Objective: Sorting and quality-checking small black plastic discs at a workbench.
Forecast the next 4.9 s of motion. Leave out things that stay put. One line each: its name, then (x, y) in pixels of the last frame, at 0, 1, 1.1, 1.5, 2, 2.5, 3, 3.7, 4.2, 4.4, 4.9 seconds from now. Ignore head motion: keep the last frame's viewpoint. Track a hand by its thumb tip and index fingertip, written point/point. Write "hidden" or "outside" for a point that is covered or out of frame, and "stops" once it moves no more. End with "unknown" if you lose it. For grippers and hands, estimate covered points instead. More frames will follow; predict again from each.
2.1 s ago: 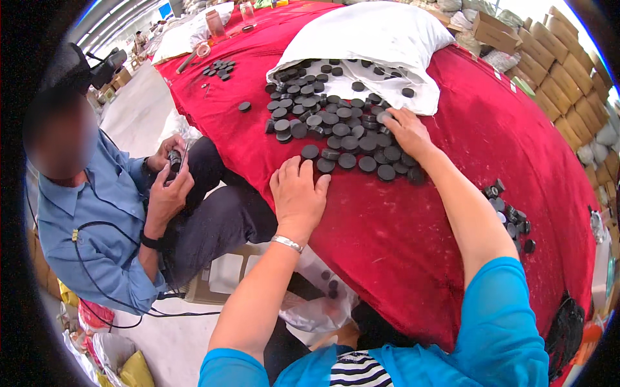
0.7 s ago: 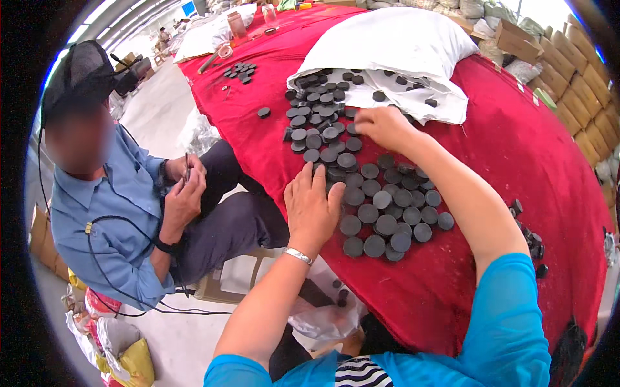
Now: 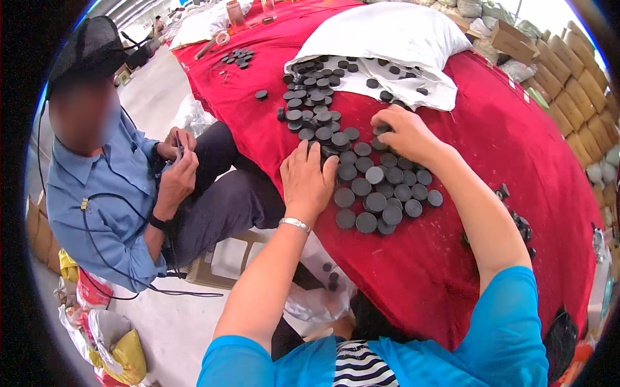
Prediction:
black plastic disc: hidden (402, 251) (395, 259) (392, 274) (379, 268) (354, 252) (359, 249) (364, 260) (370, 274) (360, 258) (346, 255)
left hand: (333, 160)/(314, 144) (397, 260)/(393, 242) (393, 268)/(389, 251) (385, 277)/(380, 263) (358, 262)/(365, 259) (334, 256)/(345, 254) (336, 251)/(350, 255) (344, 267)/(356, 262) (350, 282)/(363, 268) (344, 265)/(351, 251) (332, 260)/(338, 249)
right hand: (384, 138)/(376, 124) (411, 269)/(413, 238) (409, 274)/(409, 244) (402, 291)/(397, 264) (395, 306)/(400, 268) (384, 292)/(392, 277) (378, 290)/(386, 281) (375, 289)/(383, 280) (377, 289)/(384, 277) (389, 284)/(389, 260) (379, 300)/(376, 275)

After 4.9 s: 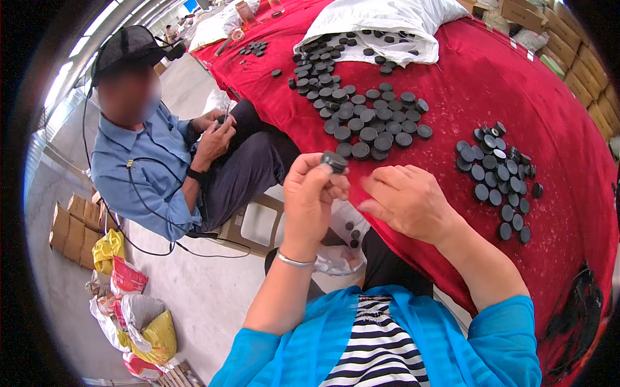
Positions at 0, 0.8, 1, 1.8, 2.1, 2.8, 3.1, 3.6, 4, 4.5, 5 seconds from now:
black plastic disc: (334, 163) (336, 165) (335, 165) (325, 159) (326, 159) (360, 178) (365, 176) (364, 189) (352, 201) (335, 271) (325, 300)
left hand: (323, 166)/(328, 159) (320, 168)/(331, 162) (320, 168)/(331, 161) (307, 162)/(325, 161) (309, 162)/(327, 162) (358, 190)/(350, 169) (354, 184)/(353, 172) (356, 198)/(354, 185) (349, 217)/(344, 203) (322, 278)/(317, 270) (317, 305)/(314, 299)
right hand: (367, 206)/(359, 178) (366, 216)/(376, 210) (366, 216)/(375, 210) (366, 214)/(375, 208) (366, 213)/(377, 208) (367, 190)/(363, 177) (375, 182)/(365, 174) (371, 199)/(365, 184) (365, 220)/(356, 207) (354, 275)/(338, 265) (342, 308)/(331, 298)

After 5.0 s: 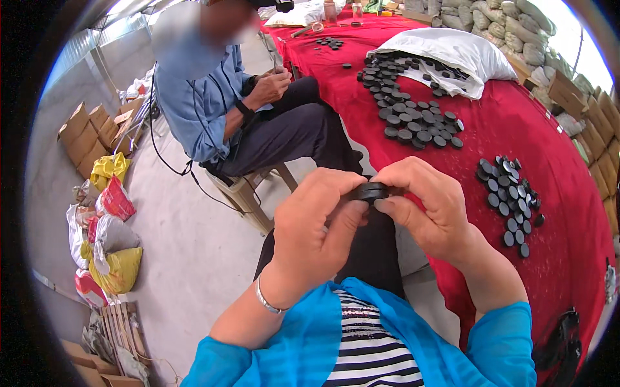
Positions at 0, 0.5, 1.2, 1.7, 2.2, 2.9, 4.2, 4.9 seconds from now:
black plastic disc: (369, 192) (362, 188) (375, 183) (373, 190) (372, 194) (364, 178) hidden hidden
left hand: (355, 201)/(359, 189) (359, 190)/(361, 183) (361, 191)/(357, 163) (362, 200)/(363, 187) (361, 201)/(366, 193) (348, 182)/(354, 163) (334, 156)/(337, 157) (389, 119)/(387, 115)
right hand: (382, 203)/(379, 185) (375, 193)/(374, 188) (389, 196)/(383, 174) (387, 202)/(386, 184) (383, 205)/(383, 190) (380, 188)/(377, 170) (397, 177)/(395, 168) (408, 147)/(404, 126)

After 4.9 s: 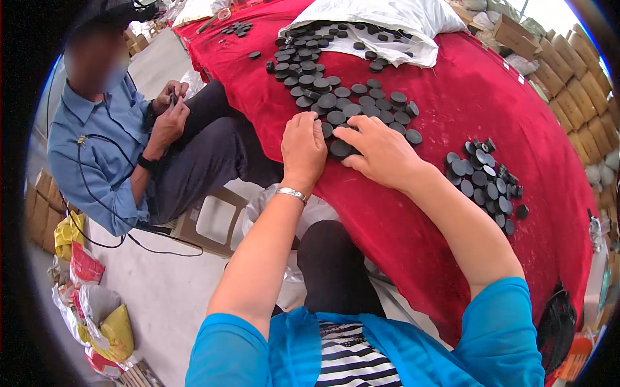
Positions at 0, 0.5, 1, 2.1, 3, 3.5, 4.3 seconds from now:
pile of black plastic discs: (366, 114) (356, 121) (353, 121) (346, 126) (349, 121) (349, 121) (360, 119)
black plastic disc: hidden hidden hidden (360, 156) (362, 127) (358, 128) hidden
left hand: (318, 122)/(314, 115) (315, 124)/(310, 114) (322, 121)/(315, 112) (284, 104)/(317, 110) (302, 108)/(326, 118) stops
right hand: (350, 159)/(339, 131) (382, 104)/(382, 87) (369, 121)/(367, 116) (371, 120)/(367, 111) (369, 134)/(348, 114) (356, 138)/(341, 112) (341, 165)/(323, 158)

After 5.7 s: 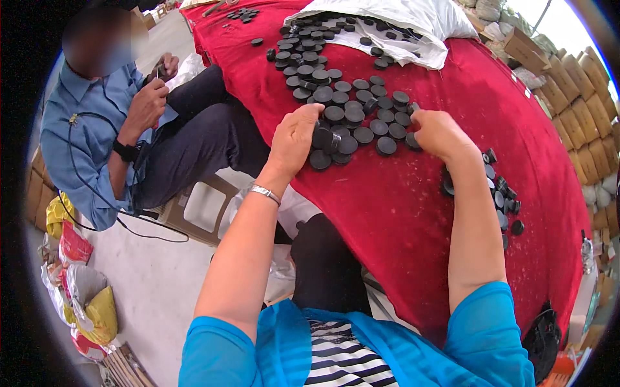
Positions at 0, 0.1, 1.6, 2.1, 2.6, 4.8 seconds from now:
pile of black plastic discs: (362, 114) (359, 115) (353, 100) (353, 100) (353, 95) (329, 108)
handful of black plastic discs: (329, 141) (330, 143) (296, 225) stops
left hand: (313, 107)/(323, 109) (329, 119)/(328, 111) (255, 185)/(270, 173) unknown
right hand: (421, 127)/(414, 119) (416, 139)/(404, 125) (346, 168)/(352, 159) (318, 161)/(312, 143) (392, 110)/(402, 90) (374, 112)/(374, 103)

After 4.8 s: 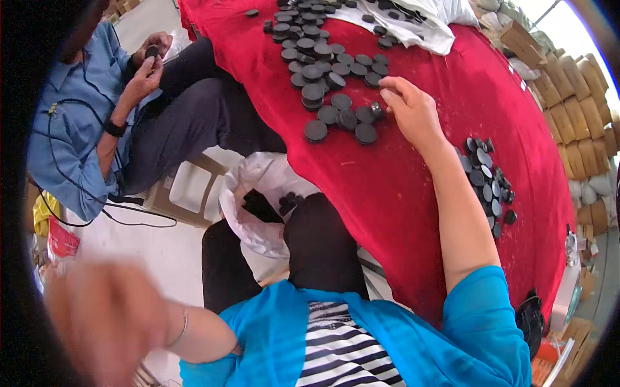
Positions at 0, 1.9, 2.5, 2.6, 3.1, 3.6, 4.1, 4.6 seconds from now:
pile of black plastic discs: (337, 89) (337, 68) stops
black plastic disc: hidden (326, 127) (327, 137) (320, 134) (310, 137) (328, 139) (333, 134) (297, 132)
black plastic disc: hidden (339, 126) (338, 132) (344, 128) (350, 117) hidden hidden hidden
right hand: (384, 97)/(383, 88) (354, 144)/(331, 107) (348, 148)/(331, 116) (351, 146)/(342, 124) (355, 136)/(356, 118) (344, 155)/(332, 122) (345, 155)/(335, 124) (330, 171)/(313, 122)

